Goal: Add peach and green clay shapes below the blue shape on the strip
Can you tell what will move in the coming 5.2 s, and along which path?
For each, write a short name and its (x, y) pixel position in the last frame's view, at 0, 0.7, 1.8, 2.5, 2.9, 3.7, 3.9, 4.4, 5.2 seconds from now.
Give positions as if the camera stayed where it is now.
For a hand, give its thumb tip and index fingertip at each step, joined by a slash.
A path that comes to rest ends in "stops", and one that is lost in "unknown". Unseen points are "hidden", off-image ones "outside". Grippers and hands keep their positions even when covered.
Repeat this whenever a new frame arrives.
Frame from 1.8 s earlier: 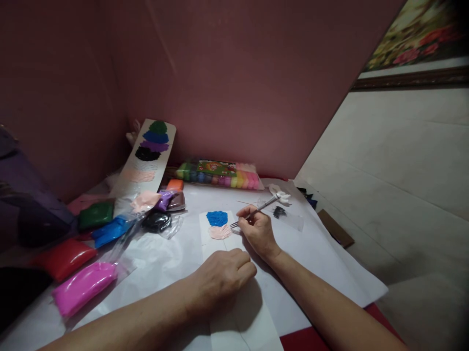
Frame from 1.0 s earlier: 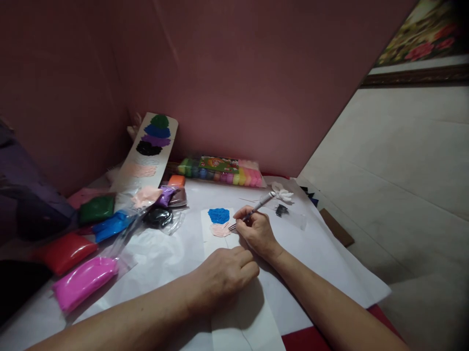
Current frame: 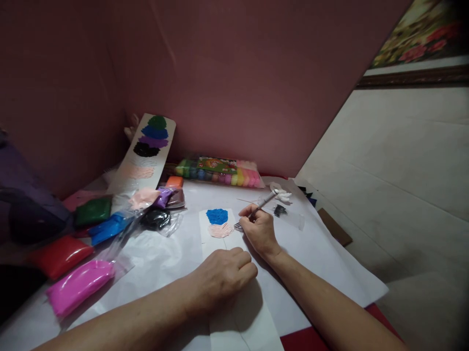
left hand: (245, 270)/(243, 282) (249, 268)/(244, 281) (250, 270)/(244, 281) (250, 269)/(245, 281) (250, 270)/(245, 281) (248, 267)/(244, 281) (250, 263)/(250, 270) (212, 213)/(213, 212) (212, 216)/(214, 215)
right hand: (244, 218)/(241, 218) (241, 222)/(237, 221) (234, 228)/(230, 228) (239, 225)/(235, 226) (237, 226)/(234, 226) (243, 214)/(241, 211) (242, 210)/(240, 204) (233, 215)/(231, 215) (234, 216)/(230, 216)

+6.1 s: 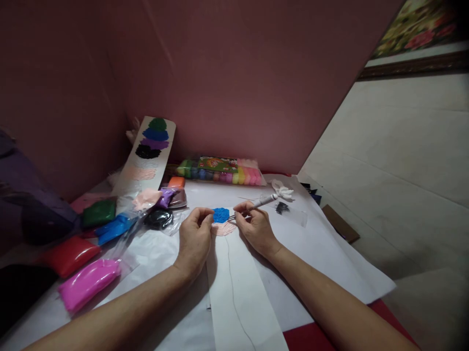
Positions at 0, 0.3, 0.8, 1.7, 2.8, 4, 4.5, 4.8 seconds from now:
metal fork: (253, 209) (254, 208) (254, 207) (255, 207) (254, 207) (253, 209) (259, 215) (245, 221)
left hand: (214, 214)/(215, 214) (215, 215)/(215, 214) (215, 215)/(216, 215) (214, 215)/(216, 215) (215, 215)/(216, 215) (212, 215)/(212, 212) (221, 224)/(229, 219) (230, 232)/(231, 237)
right hand: (238, 213)/(235, 213) (239, 211)/(236, 212) (239, 211)/(236, 212) (241, 211)/(237, 212) (240, 212)/(237, 213) (238, 213)/(234, 214) (237, 219)/(237, 201) (232, 228)/(229, 211)

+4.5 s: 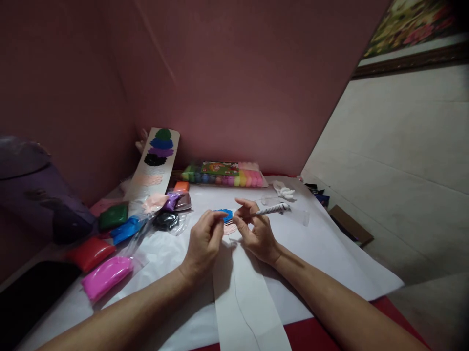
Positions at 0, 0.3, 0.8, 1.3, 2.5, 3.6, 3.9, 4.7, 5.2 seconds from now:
metal fork: (257, 214) (245, 219) (182, 203) (197, 214) (201, 216) (198, 215) (194, 215) (195, 214) (198, 216)
left hand: (222, 222)/(230, 218) (231, 230)/(232, 235) (208, 212)/(205, 218) (218, 220)/(217, 227) (215, 224)/(216, 229) (208, 224)/(211, 227) stops
right hand: (237, 218)/(237, 201) (232, 226)/(229, 210) (235, 212)/(232, 224) (233, 214)/(232, 225) (232, 217)/(232, 229) stops

